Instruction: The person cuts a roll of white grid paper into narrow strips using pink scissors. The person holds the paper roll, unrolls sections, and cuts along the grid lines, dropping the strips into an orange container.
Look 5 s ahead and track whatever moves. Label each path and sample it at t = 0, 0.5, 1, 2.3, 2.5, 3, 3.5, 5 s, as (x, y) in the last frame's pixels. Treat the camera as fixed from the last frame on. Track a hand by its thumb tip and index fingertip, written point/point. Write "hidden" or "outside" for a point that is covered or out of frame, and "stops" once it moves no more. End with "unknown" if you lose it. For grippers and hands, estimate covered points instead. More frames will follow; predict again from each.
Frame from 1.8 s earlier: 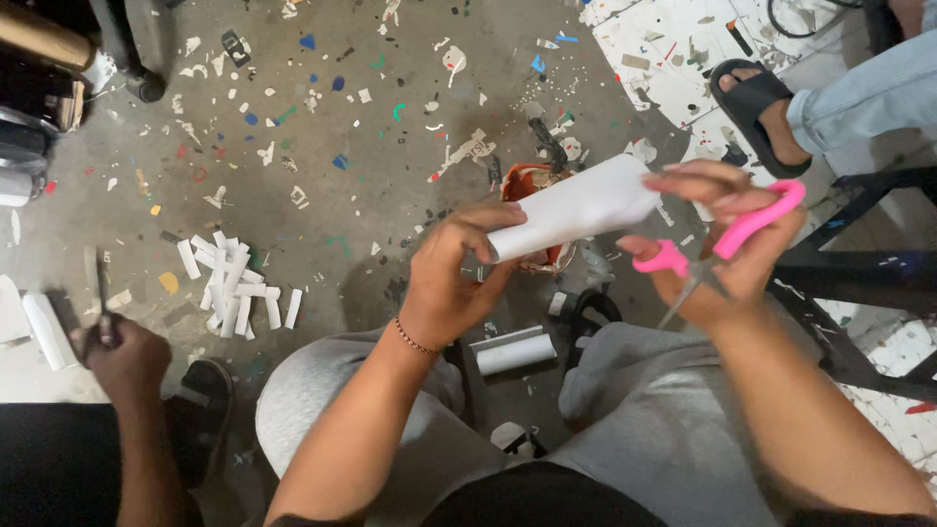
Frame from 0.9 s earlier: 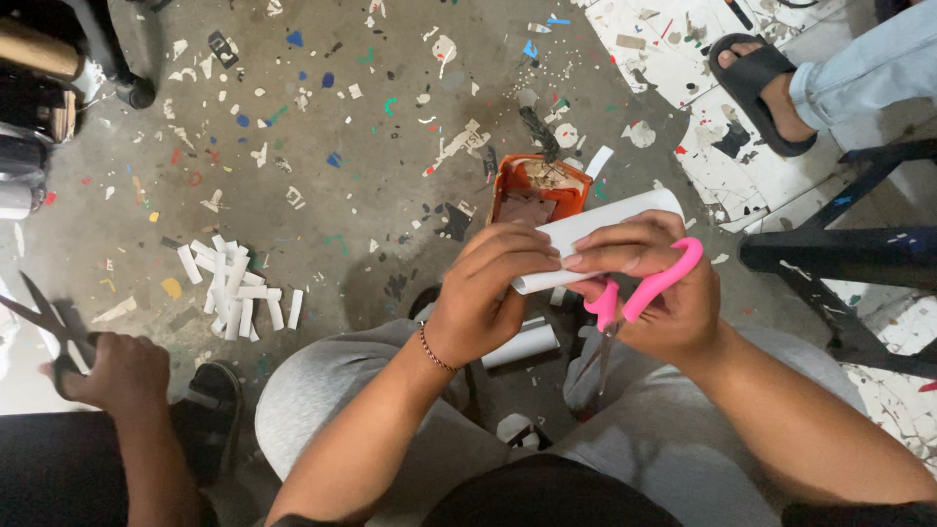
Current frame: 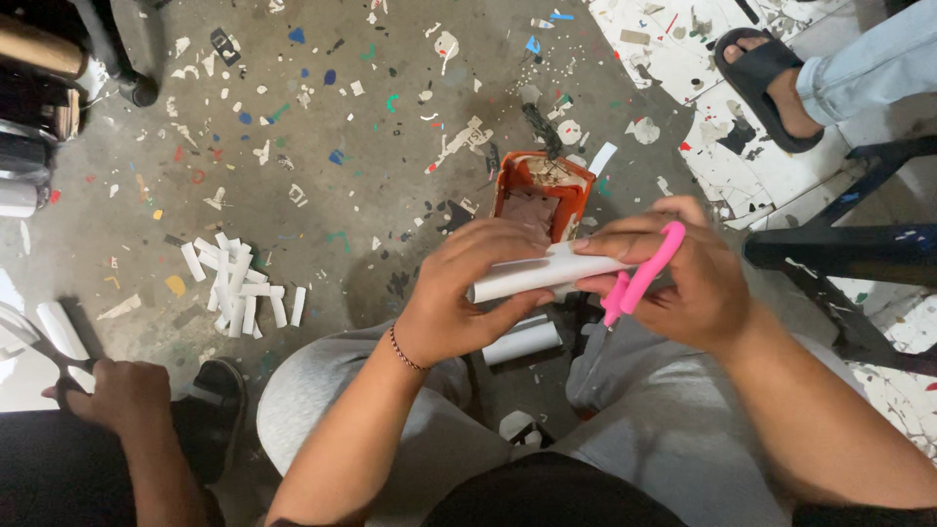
pink-handled scissors: (618, 305) (686, 283) (717, 298) (722, 238) (720, 238) (690, 259) (686, 259) (697, 254)
curled white grid paper sheet: (549, 271) (563, 255) (556, 264) (564, 211) (560, 212) (557, 221) stops
left hand: (541, 297)/(535, 258) (509, 280)/(516, 265) (510, 289)/(501, 267) (530, 255)/(465, 197) (526, 261)/(470, 194) (542, 277)/(457, 206) (537, 270)/(484, 198) (546, 255)/(469, 168)
right hand: (580, 291)/(608, 248) (619, 283)/(680, 233) (652, 301)/(690, 242) (644, 233)/(716, 207) (642, 234)/(712, 208) (624, 261)/(691, 217) (614, 272)/(680, 211) (622, 264)/(695, 215)

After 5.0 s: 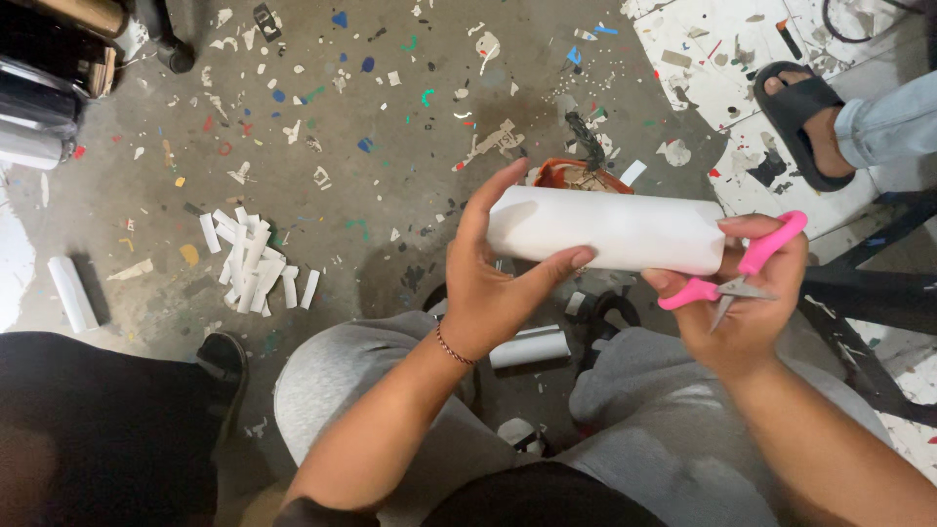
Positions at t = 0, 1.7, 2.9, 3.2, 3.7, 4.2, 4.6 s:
pink-handled scissors: (733, 277) (659, 219) (611, 245) (647, 217) (644, 241) (683, 174) (632, 239)
curled white grid paper sheet: (605, 230) (554, 234) (522, 256) (562, 222) (572, 255) (529, 195) (555, 202)
left hand: (585, 260)/(519, 164) outside outside/(579, 467) (554, 273)/(531, 180) (563, 293)/(565, 209) (537, 228)/(513, 170) (551, 230)/(539, 180)
right hand: (655, 278)/(737, 238) (615, 237)/(650, 188) (575, 267)/(606, 221) (603, 240)/(642, 198) (597, 257)/(641, 206) (631, 184)/(662, 163) (571, 259)/(636, 212)

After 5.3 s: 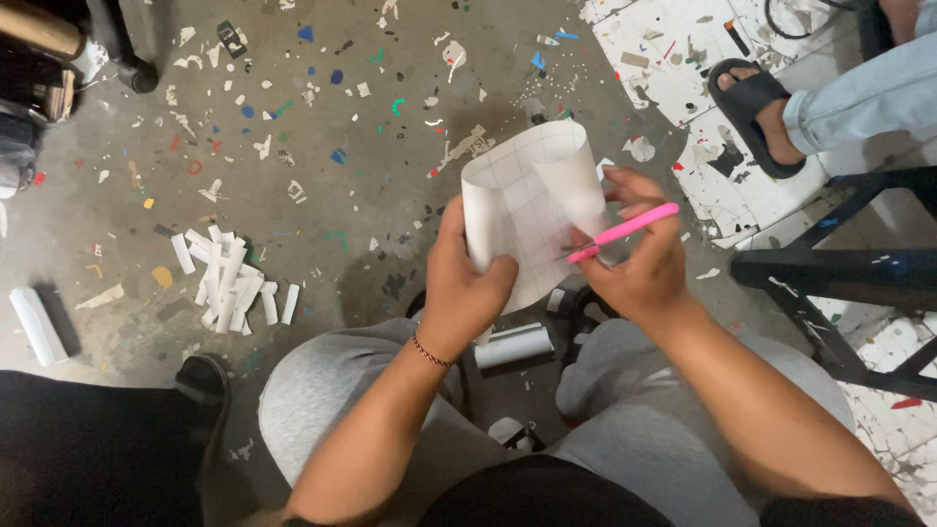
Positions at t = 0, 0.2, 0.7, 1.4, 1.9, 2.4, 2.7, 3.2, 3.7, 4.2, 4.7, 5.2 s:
pink-handled scissors: (608, 239) (632, 212) (714, 164) (722, 163) (674, 180) (708, 169) (710, 167) (716, 164) (673, 212) (614, 224) (640, 198) (576, 287)
curled white grid paper sheet: (533, 205) (535, 205) (563, 188) (541, 242) (511, 190) (517, 208) (526, 205) (529, 205) (466, 199) (538, 183) (486, 171) (446, 140)
left hand: (500, 258)/(484, 191) (508, 243)/(470, 181) (451, 215)/(458, 189) (427, 213)/(441, 221) (373, 183)/(411, 194) (402, 195)/(416, 200) (398, 191)/(418, 189) (406, 193)/(415, 179) (426, 201)/(416, 163) (471, 221)/(473, 190) (414, 200)/(415, 176) (402, 183)/(393, 154)
right hand: (571, 238)/(628, 210) (600, 219)/(657, 189) (652, 184)/(705, 150) (670, 174)/(697, 157) (633, 207)/(661, 161) (644, 199)/(685, 169) (656, 192)/(690, 165) (660, 189)/(681, 156) (603, 242)/(643, 192) (576, 228)/(626, 196) (601, 227)/(617, 196) (577, 323)/(568, 318)

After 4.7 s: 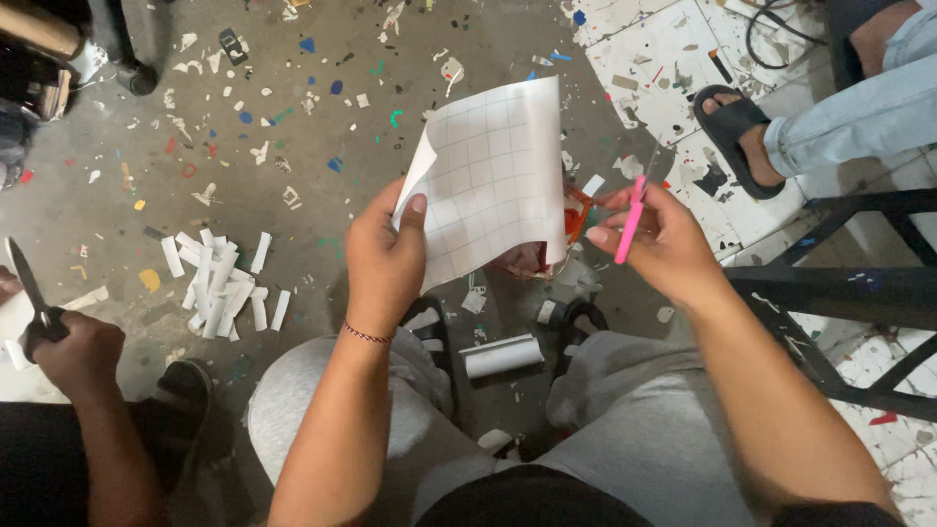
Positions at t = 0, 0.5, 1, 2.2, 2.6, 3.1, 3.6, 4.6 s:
pink-handled scissors: (637, 206) (574, 292) (544, 297) (547, 296) (551, 300) (555, 305) (572, 313) (622, 214)
curled white grid paper sheet: (489, 176) (451, 144) (479, 178) (494, 175) (489, 172) (502, 182) (521, 197) (533, 192)
left hand: (418, 201)/(420, 178) (406, 184)/(399, 156) (447, 206)/(434, 167) (473, 208)/(454, 173) (472, 203)/(463, 194) (484, 213)/(481, 209) (501, 227)/(496, 222) (470, 227)/(479, 217)
right hand: (598, 234)/(614, 204) (574, 327)/(565, 322) (534, 319)/(535, 322) (543, 313)/(544, 343) (543, 324)/(562, 341) (551, 330)/(561, 333) (557, 323)/(561, 314) (587, 237)/(569, 225)

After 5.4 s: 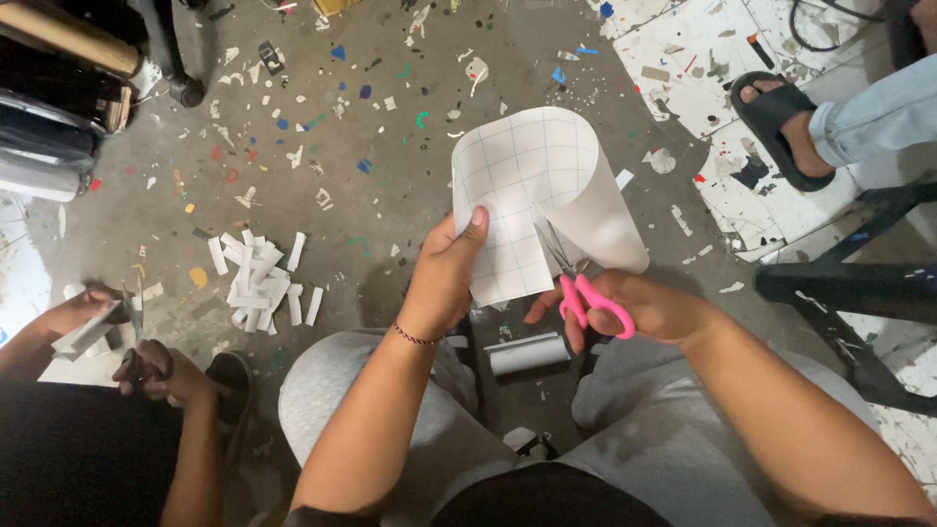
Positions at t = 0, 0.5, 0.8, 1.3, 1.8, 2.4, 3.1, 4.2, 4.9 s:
pink-handled scissors: (575, 285) (587, 292) (590, 302) (592, 293) (595, 296) (591, 292) (589, 293) (586, 302) (589, 307)
curled white grid paper sheet: (542, 198) (554, 204) (555, 224) (558, 218) (566, 219) (573, 219) (586, 221) (591, 245) (583, 244)
left hand: (479, 211)/(508, 207) (530, 248)/(529, 243) (535, 264)/(534, 253) (521, 239)/(531, 249) (529, 246)/(526, 269) (534, 255)/(530, 276) (541, 269)/(539, 267) (545, 267)/(541, 271) (555, 283)/(550, 290)
right hand: (594, 319)/(583, 350) (596, 321)/(578, 347) (576, 327)/(575, 343) (582, 330)/(589, 331) (586, 330)/(587, 340) (592, 334)/(603, 340) (592, 327)/(589, 338) (588, 334)/(594, 349) (596, 342)/(578, 343)

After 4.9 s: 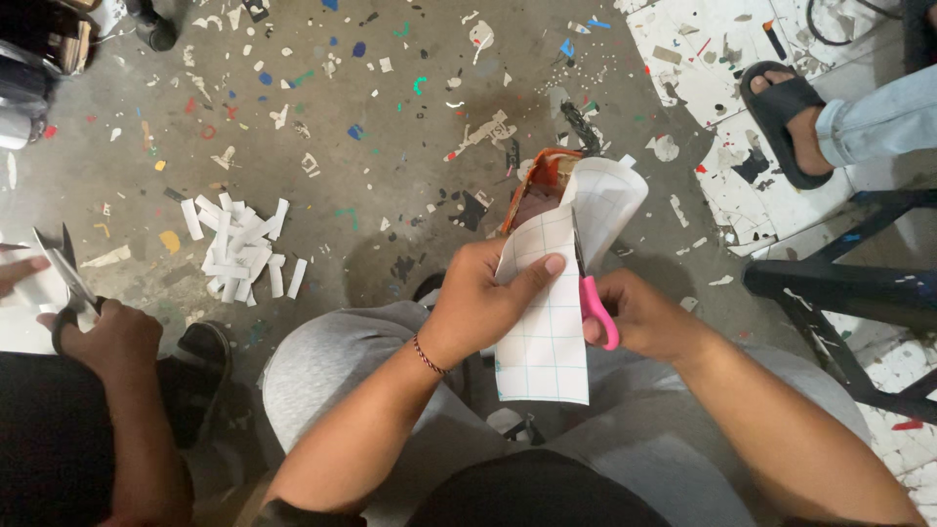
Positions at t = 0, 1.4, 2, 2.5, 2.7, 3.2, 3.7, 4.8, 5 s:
pink-handled scissors: (589, 293) (654, 262) (609, 260) (621, 204) (619, 188) (668, 212) (702, 197) (580, 289) (563, 276)
curled white grid paper sheet: (589, 227) (678, 212) (568, 152) (375, 113) (443, 130) (573, 167) (557, 197) (491, 128) (510, 145)
cut strip of grid paper: hidden (577, 313) (536, 231) (605, 246) (543, 230) stops
left hand: (557, 267)/(551, 273) (583, 293)/(603, 263) (516, 216)/(526, 197) (353, 167)/(340, 120) (429, 177)/(409, 131) (527, 224)/(480, 160) (504, 196)/(506, 193) (454, 179)/(437, 129) (469, 183)/(457, 135)
right hand: (594, 329)/(574, 328) (677, 319)/(595, 275) (579, 277)/(624, 240) (626, 238)/(650, 190) (613, 215)/(641, 183) (608, 213)/(671, 194) (639, 208)/(678, 191) (567, 337)/(549, 270) (548, 304)/(550, 311)

